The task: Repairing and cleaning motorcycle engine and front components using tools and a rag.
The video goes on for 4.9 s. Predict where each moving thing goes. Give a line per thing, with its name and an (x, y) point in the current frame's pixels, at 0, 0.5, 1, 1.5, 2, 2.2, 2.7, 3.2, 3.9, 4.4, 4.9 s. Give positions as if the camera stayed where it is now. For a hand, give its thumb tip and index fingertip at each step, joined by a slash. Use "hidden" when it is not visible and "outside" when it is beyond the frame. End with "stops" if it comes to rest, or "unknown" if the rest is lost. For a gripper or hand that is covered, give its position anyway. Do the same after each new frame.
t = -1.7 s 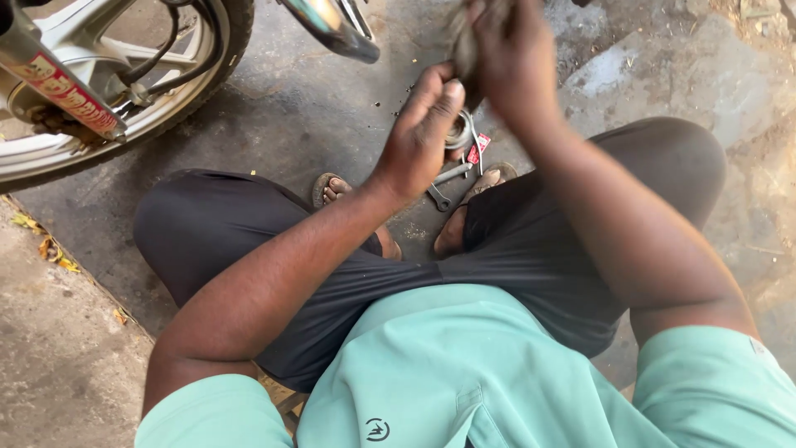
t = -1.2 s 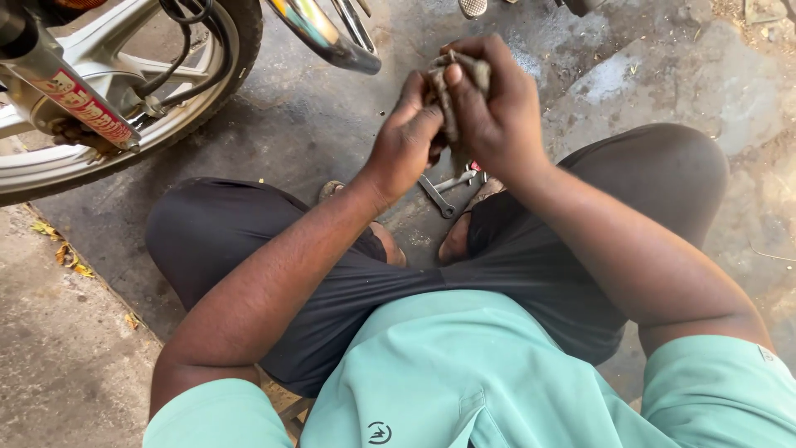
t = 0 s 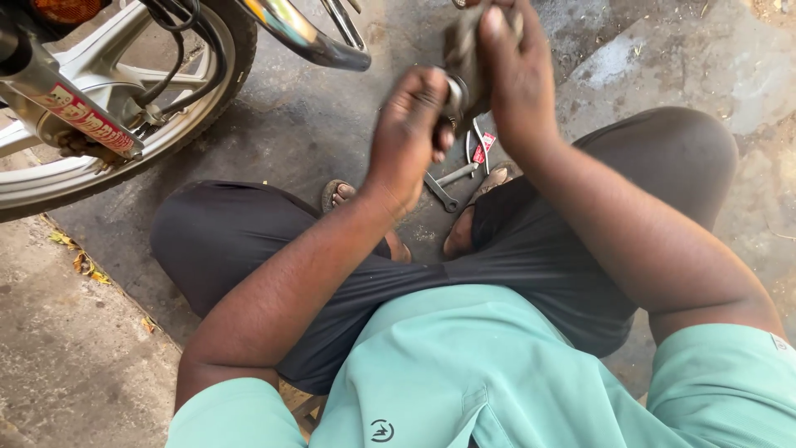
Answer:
dirty grey-brown rag: (470, 56) (473, 64) (461, 68) (464, 73) (449, 84) (440, 91) (436, 95) (440, 99) (441, 97) (479, 81) (473, 80)
round silver metal cap: (450, 95) (441, 85) (442, 82) (443, 80) (445, 77) (443, 79) (439, 86) (442, 84) (433, 83) (427, 83) (452, 122)
left hand: (431, 76)/(448, 91) (420, 72)/(442, 100) (435, 91)/(433, 83) (440, 96)/(453, 110) (424, 93)/(427, 94) (440, 95)/(422, 94) (438, 98)/(417, 98) (440, 100)/(420, 96) (408, 74)/(413, 77) (410, 77)/(429, 87) (453, 114)/(452, 106)
right hand: (480, 30)/(468, 18) (489, 29)/(476, 51) (455, 57)/(462, 42) (467, 51)/(478, 43) (451, 91)/(456, 56) (458, 86)/(455, 63) (448, 97)/(447, 64) (451, 98)/(447, 61) (436, 85)/(433, 68) (475, 45)/(473, 31) (442, 72)/(442, 61)

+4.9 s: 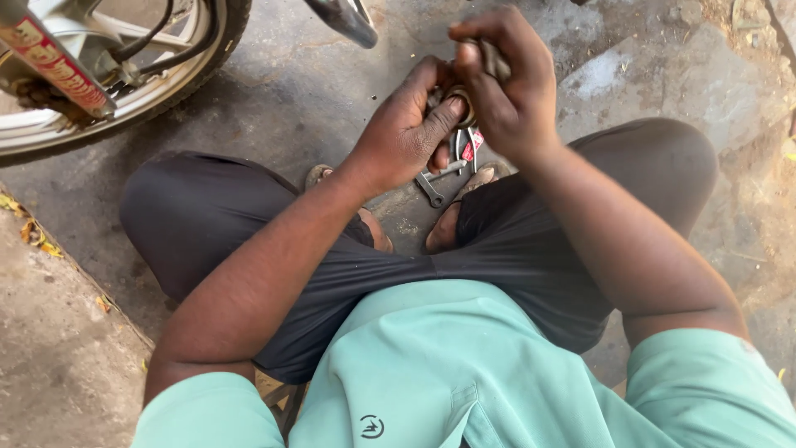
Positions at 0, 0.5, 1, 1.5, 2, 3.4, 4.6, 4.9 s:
dirty grey-brown rag: (489, 62) (497, 64) (477, 102) (490, 103) (482, 97) (487, 111) (435, 83) (451, 87)
round silver metal cap: (458, 106) (437, 78) (438, 83) (439, 83) (436, 69) (431, 93) hidden hidden
left hand: (460, 98)/(459, 90) (435, 68)/(434, 30) (435, 65)/(434, 38) (441, 70)/(435, 36) (438, 64)/(444, 67) (433, 72)/(438, 82) (402, 71)/(425, 32) (421, 81)/(414, 34)
right hand: (458, 50)/(458, 39) (493, 34)/(493, 28) (441, 109)/(459, 72) (465, 94)/(474, 82) (446, 104)/(458, 60) (448, 89)/(450, 72) (416, 123)/(427, 67) (433, 110)/(445, 75)

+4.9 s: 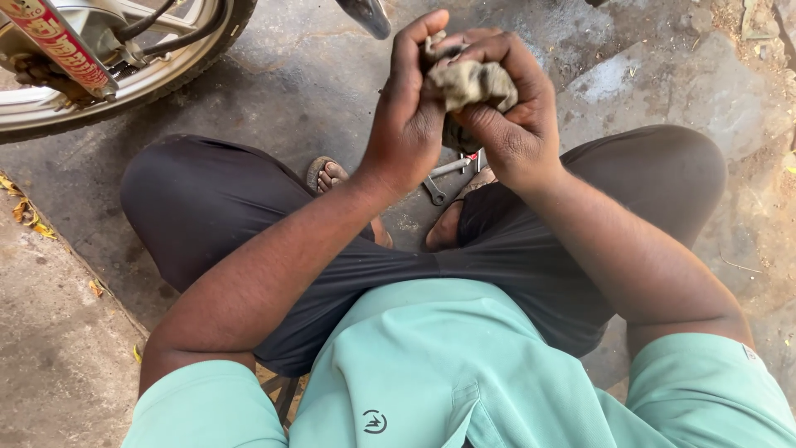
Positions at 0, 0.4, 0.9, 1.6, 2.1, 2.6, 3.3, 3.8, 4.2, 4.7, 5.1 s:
dirty grey-brown rag: (470, 85) (487, 56) (515, 55) (488, 75) (518, 50) (462, 73) (463, 74) (466, 66) (468, 85) (454, 82) (479, 83)
round silver metal cap: hidden (465, 96) (481, 31) (472, 48) (453, 56) (463, 57) (481, 57) (466, 34) (455, 44) (441, 55) (489, 108)
left hand: (439, 76)/(435, 28) (458, 80)/(447, 10) (434, 57)/(455, 52) (456, 62)/(456, 46) (441, 64)/(437, 50) (459, 74)/(438, 34) (478, 86)/(466, 38) (463, 69)/(463, 30) (449, 65)/(454, 62) (428, 58)/(457, 72) (466, 97)/(488, 91)
right hand: (451, 107)/(467, 71) (508, 39)/(494, 19) (482, 73)/(508, 15) (469, 88)/(494, 62) outside (488, 116)/(479, 78) (479, 110)/(510, 49) (464, 94)/(497, 32) (480, 87)/(492, 63) (451, 108)/(458, 67) (515, 30)/(509, 24)

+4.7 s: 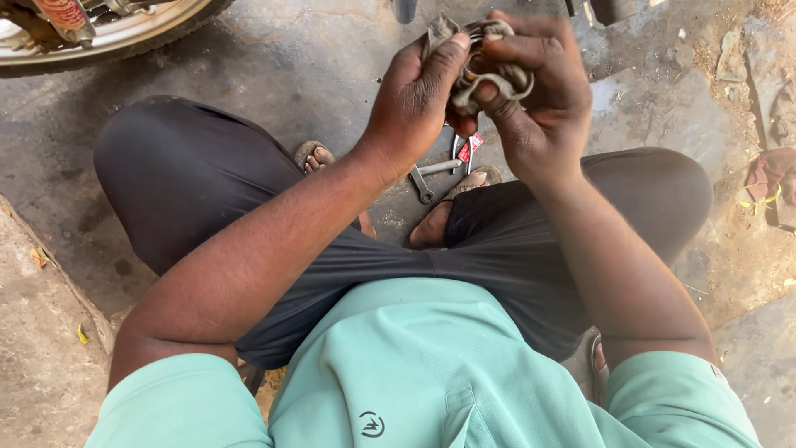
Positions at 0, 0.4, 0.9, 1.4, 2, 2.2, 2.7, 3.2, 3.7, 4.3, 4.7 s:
dirty grey-brown rag: (483, 68) (504, 73) (528, 82) (510, 88) (513, 92) (510, 89) (517, 94) (514, 87) (524, 79) (514, 77) (500, 69)
round silver metal cap: (474, 37) (513, 101) (496, 66) (489, 84) (489, 84) (489, 89) (494, 84) (494, 87) (512, 63) (517, 66) (537, 51)
left hand: (458, 38)/(480, 59) (494, 85)/(511, 84) (477, 64)/(485, 29) (481, 70)/(488, 53) (481, 69)/(484, 62) (482, 72)/(486, 63) (485, 72)/(483, 50) (487, 73)/(488, 55) (482, 71)/(501, 65) (466, 53)/(468, 76) (443, 55)/(475, 36)
right hand: (481, 94)/(494, 51) (547, 25)/(541, 18) (517, 92)/(537, 61) (510, 88)/(525, 79) (498, 101)/(522, 81) (509, 87)/(522, 81) (497, 100)/(526, 82) (512, 93)/(528, 84) (505, 96)/(544, 56) (494, 97)/(540, 36) (513, 81)/(567, 29)

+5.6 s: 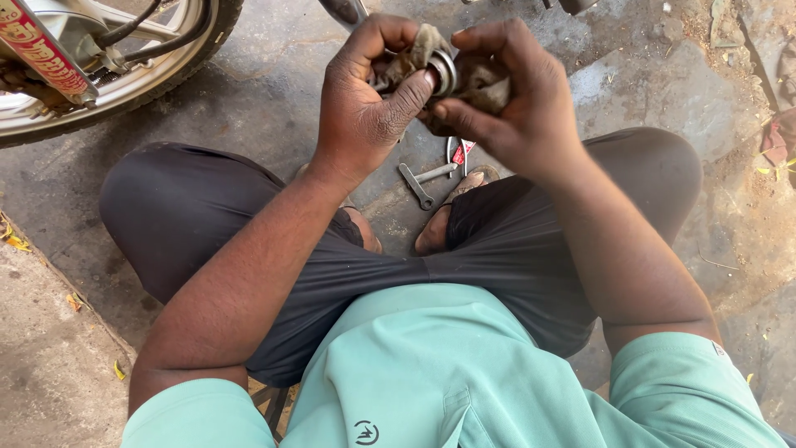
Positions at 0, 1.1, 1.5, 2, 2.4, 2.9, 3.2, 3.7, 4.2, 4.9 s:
dirty grey-brown rag: (458, 75) (448, 80) (448, 88) (417, 85) (442, 90) (414, 106) (417, 100) (416, 101) (408, 98) (421, 95)
round silver metal cap: (439, 73) (447, 72) (451, 72) (411, 51) (426, 60) (408, 61) (410, 68) (405, 75) (391, 64) (398, 83)
left hand: (430, 81)/(421, 49) (441, 90)/(435, 68) (456, 99)/(443, 53) (401, 67)/(406, 55) (436, 94)/(416, 52) (388, 46)/(412, 52) (399, 69)/(415, 58) (388, 59)/(408, 53) (363, 37)/(403, 43) (407, 71)/(413, 69)
right hand: (435, 112)/(468, 56) (466, 77)/(476, 65) (464, 88)/(477, 76) (430, 117)/(433, 77) (446, 122)/(433, 102) (409, 147)/(425, 100) (412, 147)/(416, 114) (416, 143)/(417, 97) (424, 126)/(422, 88) (418, 143)/(427, 101)

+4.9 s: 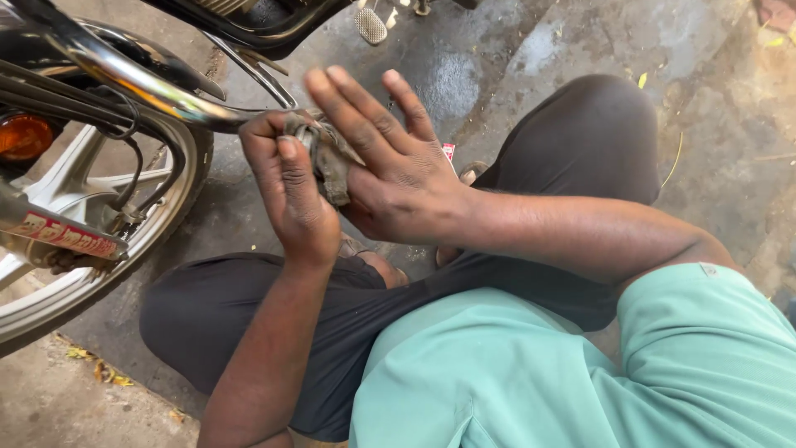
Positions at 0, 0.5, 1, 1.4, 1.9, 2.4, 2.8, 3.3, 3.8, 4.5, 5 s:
dirty grey-brown rag: (323, 152) (378, 121) (364, 159) (357, 156) (369, 130) (365, 125) (363, 121) (368, 118) (367, 135) (363, 137) (393, 212)
round silver metal cap: (306, 148) (317, 154) (311, 154) (306, 154) (324, 153) (341, 139) (352, 127) (358, 95) (347, 114) (335, 132) (305, 172)
left hand: (287, 149)/(305, 136) (275, 133)/(318, 130) (314, 148)/(356, 166) (260, 134)/(310, 131) (282, 124)/(328, 128) (299, 128)/(330, 113) (333, 147)/(331, 103) (333, 141)/(315, 98) (359, 136)/(338, 130) (331, 133)/(349, 136) (293, 150)/(294, 144)
right hand: (349, 186)/(335, 151) (380, 153)/(362, 104) (348, 167)/(348, 140) (344, 179)/(336, 155) (353, 135)/(368, 123) (357, 150)/(357, 124) (356, 146)/(348, 109) (375, 95)/(366, 92) (366, 122)/(353, 117) (343, 147)/(352, 148) (361, 190)/(377, 183)

